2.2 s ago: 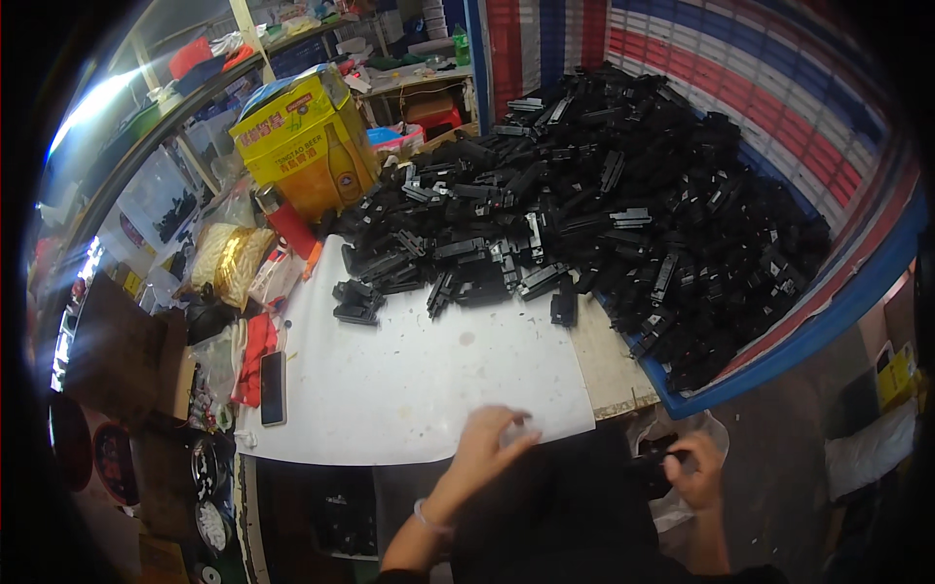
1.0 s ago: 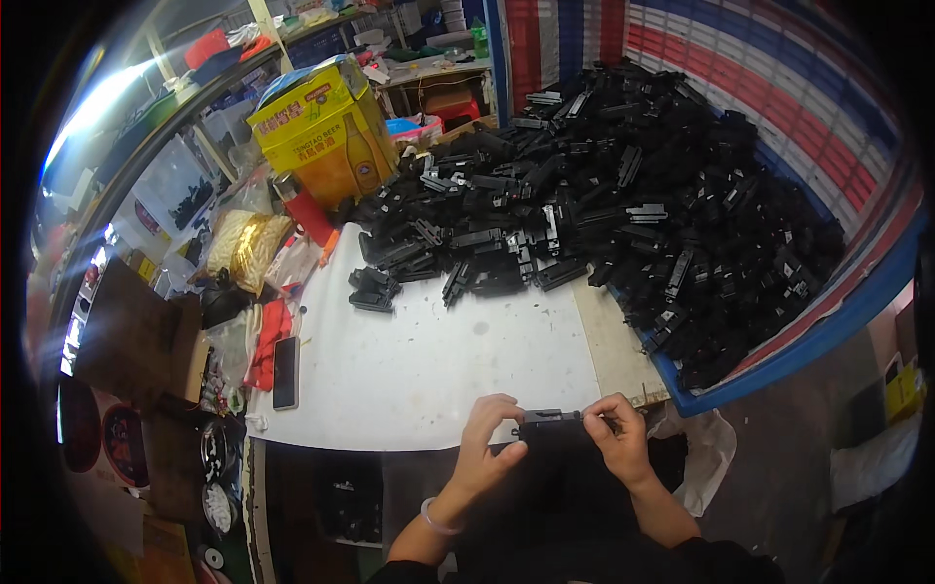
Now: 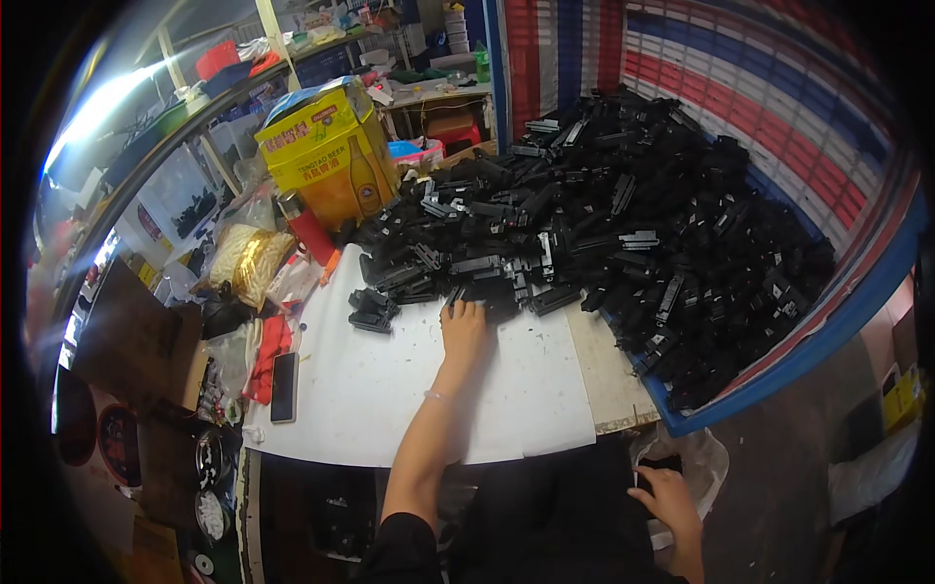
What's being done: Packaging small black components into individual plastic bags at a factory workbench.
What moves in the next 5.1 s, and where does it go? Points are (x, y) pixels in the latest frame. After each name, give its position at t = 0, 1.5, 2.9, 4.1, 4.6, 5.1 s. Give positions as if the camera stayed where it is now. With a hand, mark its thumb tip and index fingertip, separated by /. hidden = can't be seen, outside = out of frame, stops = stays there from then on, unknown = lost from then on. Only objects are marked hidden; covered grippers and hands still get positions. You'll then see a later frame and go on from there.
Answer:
black plastic component: (491, 305) (531, 456) hidden hidden hidden hidden
black plastic component: hidden (476, 326) (476, 326) (498, 341) (512, 456) (506, 452)
left hand: (488, 325)/(481, 311) (505, 468)/(496, 457) (488, 460)/(489, 450) (501, 352)/(496, 331) (512, 453)/(524, 427) (492, 456)/(494, 447)
right hand: (631, 490)/(641, 469) (564, 464)/(570, 445) (553, 453)/(559, 435) (612, 478)/(617, 461) (555, 443)/(539, 441) (558, 446)/(553, 437)

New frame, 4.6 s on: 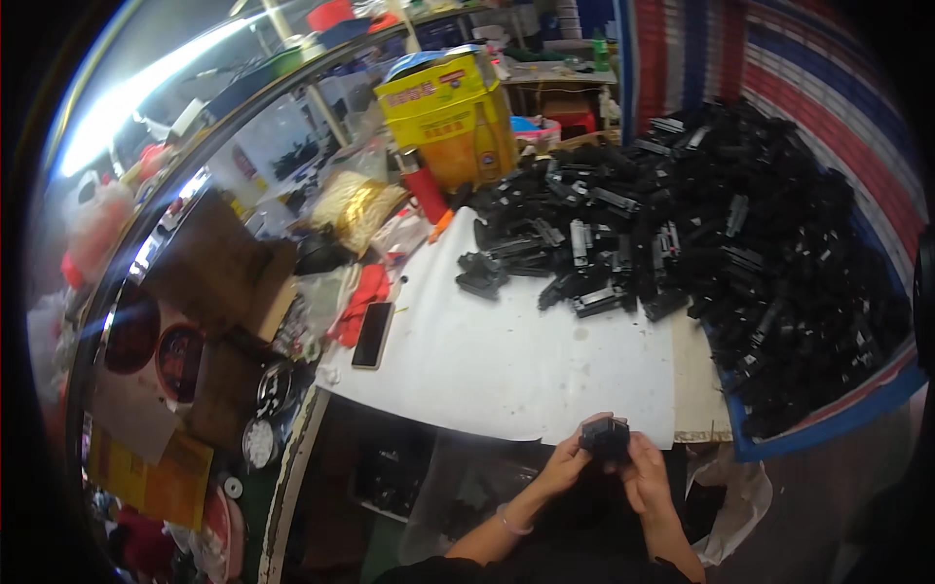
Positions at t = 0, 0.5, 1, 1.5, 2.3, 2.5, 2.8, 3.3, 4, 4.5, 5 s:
black plastic component: (599, 301) (599, 301) (599, 301) (599, 301) (602, 340) (622, 422) (618, 439) (636, 452) hidden hidden hidden
black plastic component: hidden hidden hidden hidden hidden hidden hidden (747, 365) (747, 365) (662, 433) (631, 443)
left hand: (593, 441)/(608, 418) (575, 439)/(576, 431) (584, 451)/(583, 443) (591, 335)/(584, 312) (574, 351)/(578, 343) (581, 423)/(585, 419) (583, 446)/(575, 413) (606, 465)/(607, 440) (609, 461)/(616, 437) (616, 439)/(623, 432) (610, 448)/(606, 437)
right hand: (633, 439)/(619, 435) (639, 441)/(635, 432) (640, 454)/(642, 440) (727, 511)/(738, 500) (635, 456)/(642, 437) (652, 432)/(644, 417) (652, 451)/(654, 439) (669, 465)/(675, 452) (724, 396)/(724, 377) (680, 448)/(687, 437) (659, 452)/(660, 438)

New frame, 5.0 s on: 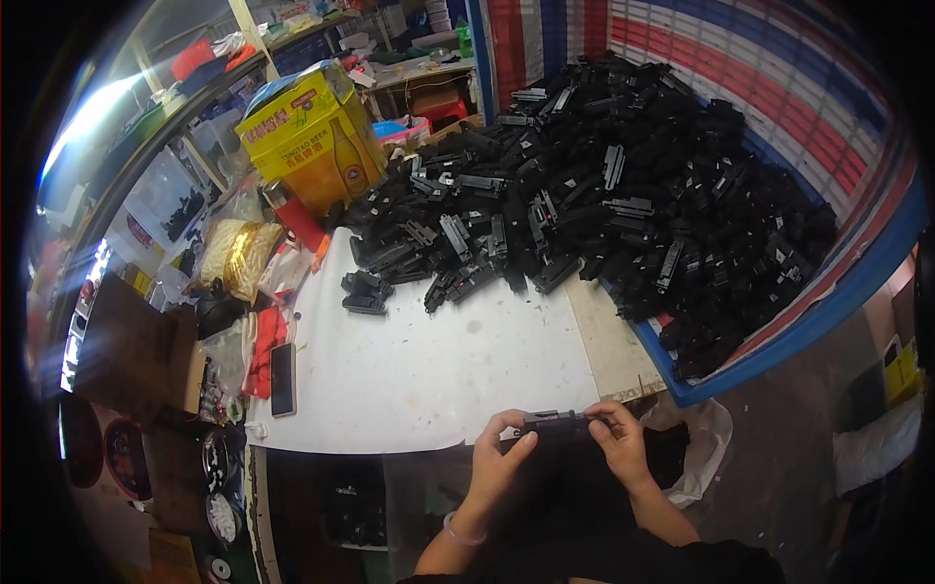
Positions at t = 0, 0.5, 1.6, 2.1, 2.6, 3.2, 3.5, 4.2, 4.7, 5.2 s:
black plastic component: hidden hidden (554, 419) (547, 431) (533, 448) hidden hidden hidden hidden hidden
black plastic component: (555, 273) (555, 273) (555, 273) (555, 273) (555, 273) (555, 273) (517, 365) (530, 447) (488, 467) hidden
left hand: (534, 435)/(529, 424) (523, 448)/(520, 427) (526, 429)/(526, 418) (530, 447)/(519, 431) (506, 466)/(498, 451) (526, 489)/(522, 468) (501, 452)/(504, 433) (504, 460)/(496, 453) (465, 482)/(449, 468) (499, 495)/(493, 473)
right hand: (589, 426)/(587, 411) (574, 439)/(572, 429) (590, 432)/(588, 406) (582, 433)/(587, 419) (572, 447)/(576, 431) (566, 275)/(562, 259) (543, 368)/(535, 363) (560, 453)/(562, 430) (572, 431)/(577, 409) (634, 295)/(638, 279)

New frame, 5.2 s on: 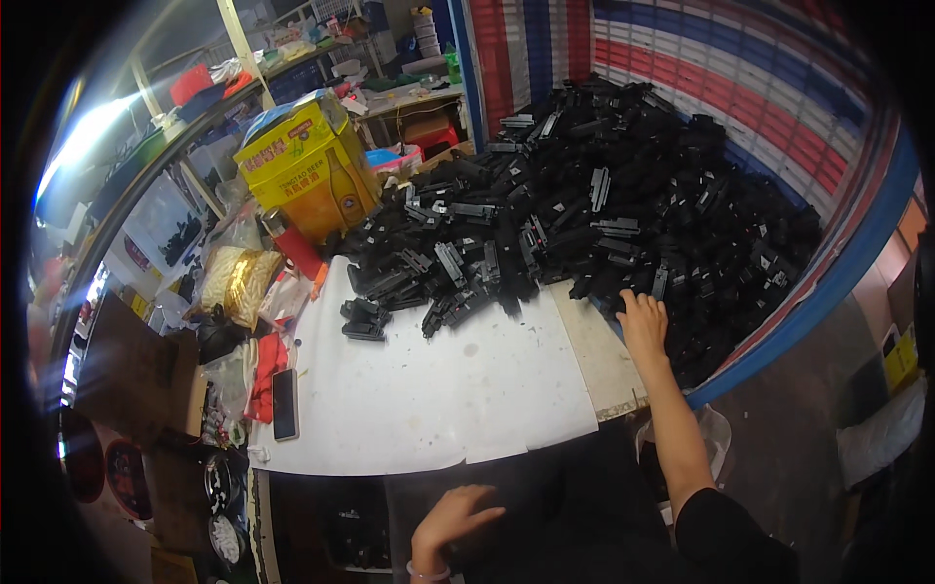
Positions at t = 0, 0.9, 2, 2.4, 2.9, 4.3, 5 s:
black plastic component: hidden (637, 314) (607, 358) (620, 399) (624, 404) (377, 469) (523, 464)
left hand: (501, 511)/(494, 490) (544, 492)/(548, 479) (669, 392)/(668, 365) (669, 389)/(686, 364) (661, 391)/(673, 361) (374, 491)/(387, 481) (505, 484)/(510, 466)
right hand: (624, 312)/(627, 297) (629, 322)/(636, 305) (636, 350)/(636, 346) (649, 398)/(650, 391) (663, 400)/(655, 392) (479, 531)/(462, 501) (553, 446)/(550, 441)

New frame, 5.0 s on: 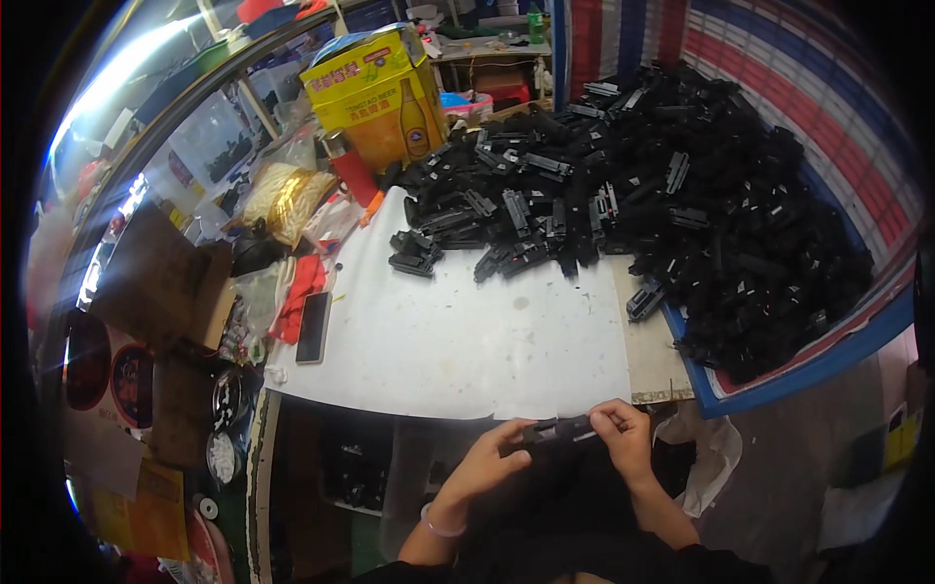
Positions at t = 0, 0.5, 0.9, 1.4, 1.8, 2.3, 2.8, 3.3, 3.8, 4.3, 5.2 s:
black plastic component: (557, 431) (560, 435) (498, 443) hidden hidden hidden hidden hidden hidden hidden hidden
black plastic component: (646, 301) (646, 301) (646, 301) (621, 322) (569, 414) (571, 427) (480, 449) (473, 452) (466, 455) (486, 449) hidden
left hand: (535, 448)/(542, 430) (538, 450)/(536, 431) (476, 458)/(472, 442) (514, 475)/(515, 444) (546, 415)/(545, 409) (540, 439)/(537, 425) (460, 461)/(451, 446) (433, 465)/(422, 462) (444, 465)/(444, 454) (458, 465)/(459, 456) (517, 288)/(503, 266)
right hand: (591, 418)/(588, 412) (596, 442)/(599, 429) (580, 417)/(581, 399) (623, 339)/(623, 310) (583, 430)/(594, 389) (600, 436)/(603, 415) (581, 442)/(583, 423) (584, 443)/(583, 431) (579, 444)/(577, 435) (569, 449)/(566, 440) (581, 456)/(579, 445)

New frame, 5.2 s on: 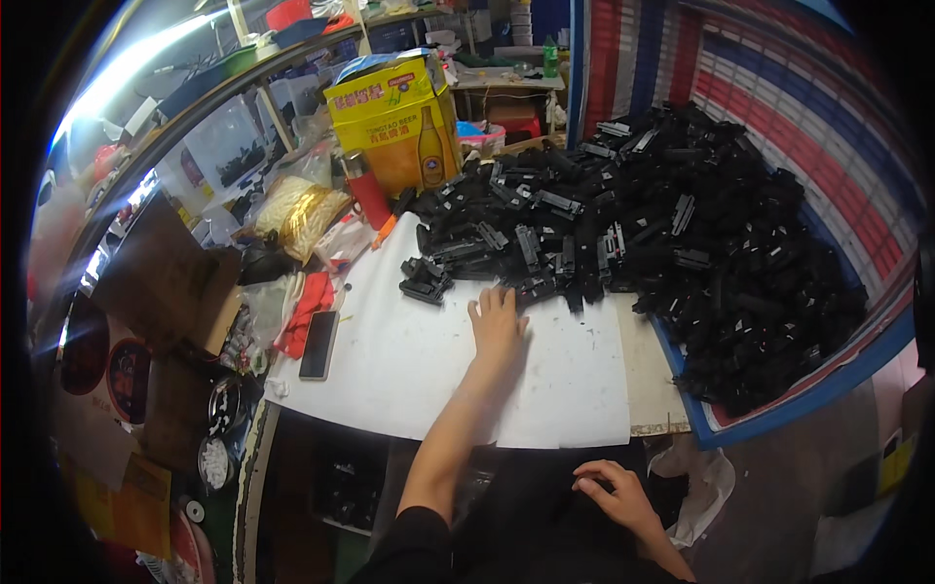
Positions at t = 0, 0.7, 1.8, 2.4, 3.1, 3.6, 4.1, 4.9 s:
black plastic component: (536, 291) (570, 405) (594, 469) (606, 459) (636, 455) (629, 459) (617, 487) (606, 501)
left hand: (524, 321)/(512, 299) (557, 431)/(557, 412) (577, 490)/(581, 448) (577, 476)/(578, 447) (619, 472)/(626, 434) (614, 474)/(617, 431) (600, 508)/(618, 462) (599, 524)/(609, 469)
right hand: (581, 484)/(578, 474) (559, 452)/(574, 426) (608, 479)/(617, 453) (611, 471)/(620, 452) (651, 462)/(664, 442) (641, 465)/(654, 444) (622, 489)/(605, 464) (604, 497)/(592, 483)

